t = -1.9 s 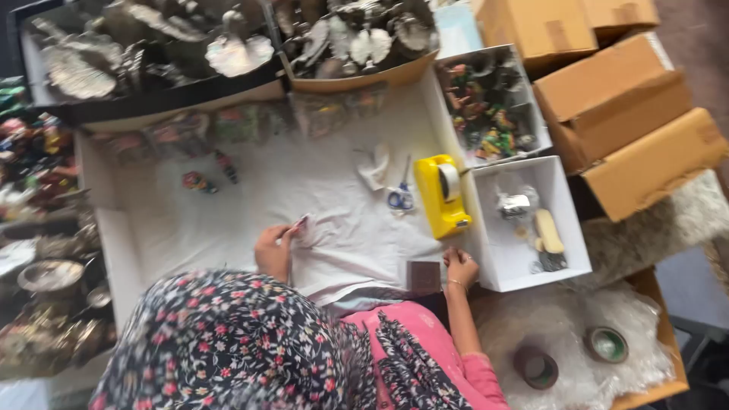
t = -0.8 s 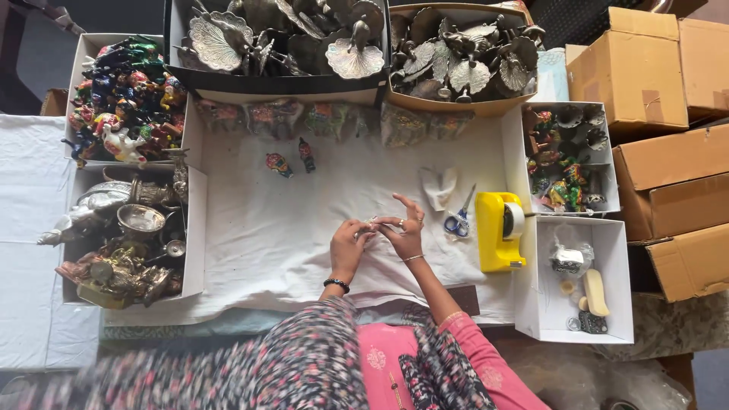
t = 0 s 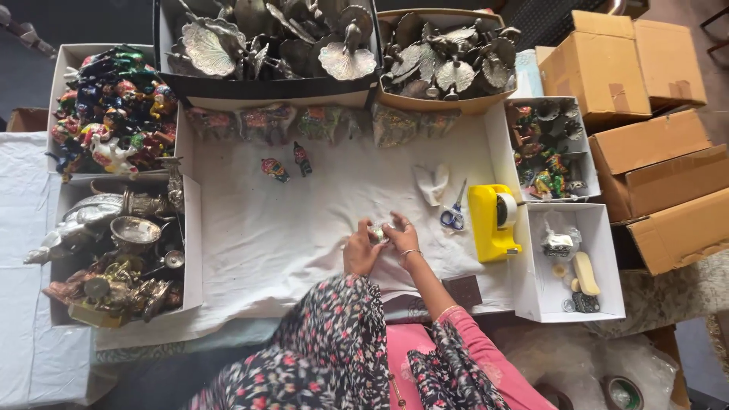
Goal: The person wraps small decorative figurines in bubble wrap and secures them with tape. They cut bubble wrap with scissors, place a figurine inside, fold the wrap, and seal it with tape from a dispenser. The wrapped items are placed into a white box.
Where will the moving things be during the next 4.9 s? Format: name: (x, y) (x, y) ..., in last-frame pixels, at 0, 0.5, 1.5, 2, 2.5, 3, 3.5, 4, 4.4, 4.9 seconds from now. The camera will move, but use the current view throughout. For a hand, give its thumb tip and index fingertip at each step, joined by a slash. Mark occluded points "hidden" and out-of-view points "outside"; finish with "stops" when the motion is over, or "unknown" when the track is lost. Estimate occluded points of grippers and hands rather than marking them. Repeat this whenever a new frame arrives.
small figurine in clear plastic wrap: (378, 233) (380, 241) (375, 242) (366, 240) (365, 238) (362, 242) (360, 244) (365, 238) (378, 241) (381, 237)
left hand: (383, 246)/(370, 224) (376, 254)/(379, 258) (369, 255)/(367, 229) (369, 253)/(364, 230) (370, 250)/(356, 227) (373, 253)/(366, 233) (371, 253)/(366, 233) (363, 242)/(364, 227) (369, 243)/(373, 232) (371, 238)/(377, 233)
right hand: (383, 228)/(394, 209) (392, 239)/(394, 223) (382, 232)/(377, 227) (378, 237)/(372, 231) (382, 237)/(377, 234) (372, 236)/(364, 228) (367, 244)/(362, 235) (374, 240)/(371, 234) (388, 246)/(374, 237) (507, 242)/(512, 236)

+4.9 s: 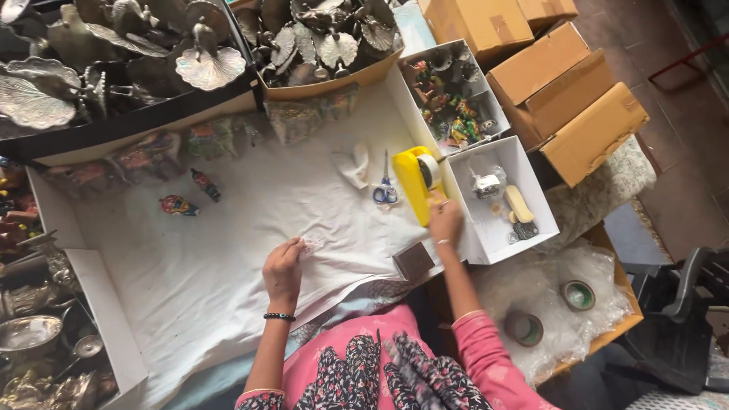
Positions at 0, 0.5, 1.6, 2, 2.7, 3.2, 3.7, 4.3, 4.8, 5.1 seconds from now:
left hand: (297, 248)/(301, 242) (300, 250)/(301, 245) (295, 249)/(295, 243) (296, 250)/(295, 243) (296, 249)/(300, 239) (296, 242)/(288, 219) (293, 243)/(282, 220) (289, 243)/(276, 221) (289, 243)/(278, 222) (290, 244)/(271, 222)
right hand: (431, 201)/(434, 193) (438, 202)/(440, 200) (449, 220)/(453, 216) (451, 218)/(455, 214) (450, 224)/(451, 223) (322, 245)/(322, 234) (296, 239)/(294, 229) (314, 249)/(311, 245) (295, 237)/(293, 230) (297, 233)/(288, 219)

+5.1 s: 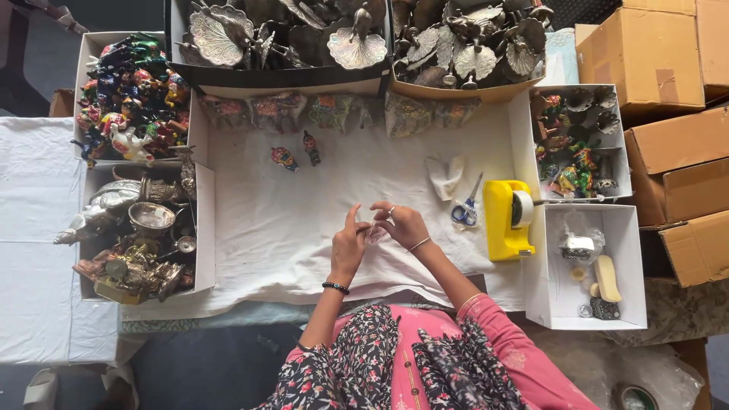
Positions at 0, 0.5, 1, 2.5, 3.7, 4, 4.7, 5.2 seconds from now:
small figurine in clear plastic wrap: (374, 232) (375, 235) (375, 237) (358, 249) (354, 227) (355, 228) (356, 229) (355, 220)
left hand: (366, 229)/(358, 203) (369, 243)/(374, 212) (358, 244)/(370, 234) (355, 253)/(342, 246) (351, 246)/(348, 240) (350, 251)/(348, 240) (348, 249)/(348, 240) (349, 230)/(345, 225)
right hand: (376, 222)/(374, 207) (384, 239)/(365, 212) (371, 239)/(366, 233) (527, 254)/(531, 257) (523, 272)/(550, 262) (524, 272)/(549, 257) (536, 279)/(556, 262) (411, 258)/(428, 235)

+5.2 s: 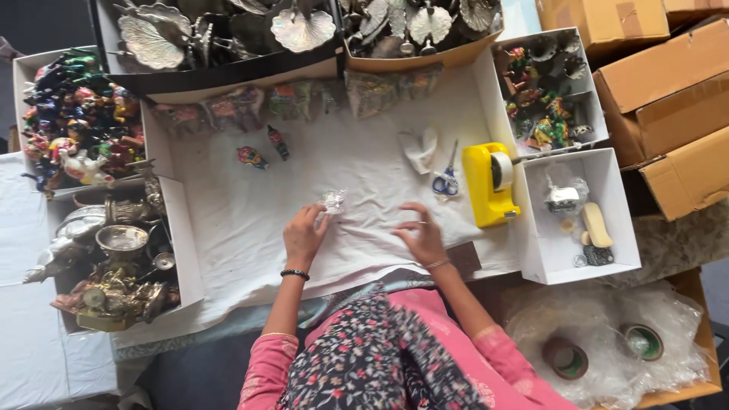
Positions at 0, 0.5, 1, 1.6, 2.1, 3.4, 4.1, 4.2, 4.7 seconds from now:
small figurine in clear plastic wrap: (331, 204) (331, 200) (328, 198) (330, 201) (344, 199) (349, 201) stops
left hand: (327, 215)/(322, 210) (329, 212)/(326, 208) (328, 210)/(324, 198) (328, 213)/(322, 193) (341, 209)/(333, 200) (345, 203)/(339, 195) (348, 202)/(341, 195) stops
right hand: (394, 232)/(406, 207) (337, 207)/(328, 184) (332, 199)/(322, 165) (371, 186)/(371, 184) (532, 229)/(538, 221) (506, 216)/(519, 209) (511, 230)/(524, 220) stops

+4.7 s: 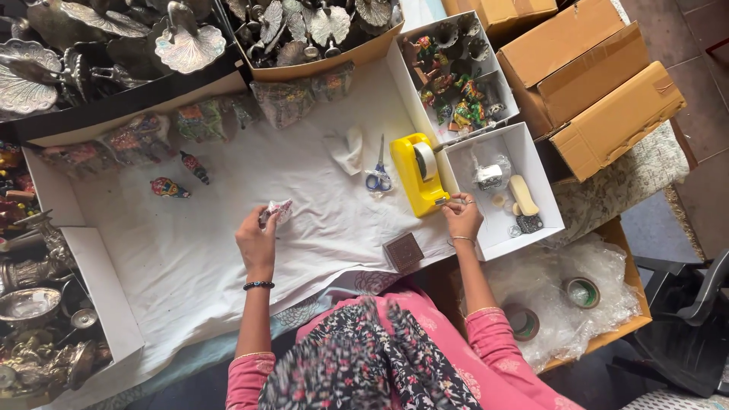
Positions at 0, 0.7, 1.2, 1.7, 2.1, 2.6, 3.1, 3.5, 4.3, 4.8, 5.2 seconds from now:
small figurine in clear plastic wrap: (278, 213) (278, 211) (281, 207) (278, 204) (278, 204) (282, 201) (282, 201) (292, 214) (292, 217) (304, 220) (301, 227)
left hand: (277, 214)/(266, 206) (283, 214)/(268, 197) (275, 201)/(274, 197) (273, 192)/(274, 191) (273, 201)/(270, 194) (273, 200)/(269, 193) (276, 200)/(273, 194) (284, 211)/(276, 201) (278, 217)/(286, 220) (286, 215)/(287, 223) (274, 220)/(270, 211)
right hand: (442, 207)/(454, 196) (297, 222)/(297, 189) (290, 204)/(297, 169) (283, 202)/(279, 166) (282, 204)/(286, 159) (291, 194)/(310, 158) (300, 186)/(309, 170) (288, 200)/(306, 171) (285, 220)/(285, 185) (306, 192)/(303, 200) (319, 204)/(306, 213)

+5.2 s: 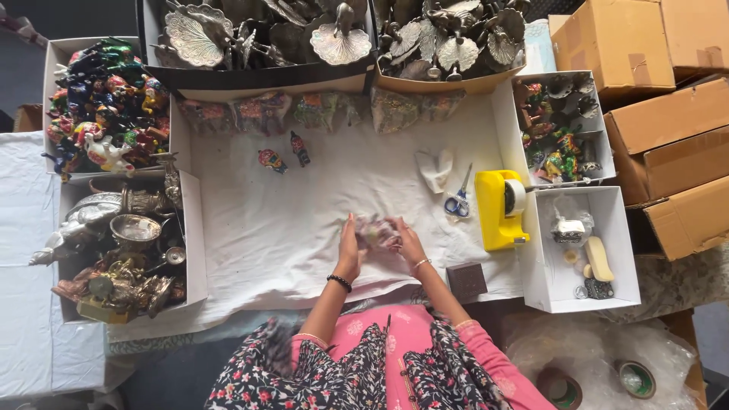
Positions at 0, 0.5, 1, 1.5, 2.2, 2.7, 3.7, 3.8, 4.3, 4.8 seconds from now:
small figurine in clear plastic wrap: (377, 233) (392, 241) (390, 247) (372, 246) (305, 207) (177, 124) (213, 134) (208, 129) (214, 125) (214, 125)
small white cloth: (434, 170) (452, 172) (394, 238) (385, 235) (387, 234) (385, 234) (421, 199) (421, 193) stops
clear plastic wrap piece: (569, 220) (569, 220) (569, 220) (569, 220) (569, 220) (569, 220) (569, 220) (569, 220) (595, 237) (532, 183)
left hand: (357, 219)/(353, 210) (367, 218)/(392, 208) (378, 225)/(387, 219) (359, 231)/(382, 228) (296, 209)/(294, 181) (206, 138)/(195, 128) (227, 151)/(199, 129) (230, 157)/(198, 138) (326, 194)/(303, 181) (491, 246)/(473, 178)
right hand: (402, 218)/(384, 222) (443, 191)/(445, 187) (391, 209)/(386, 212) (373, 251)/(369, 242) (389, 212)/(381, 216) (384, 211)/(376, 214) (416, 207)/(419, 194) (446, 199)/(449, 185) (617, 242)/(619, 237) (564, 230)/(582, 203)

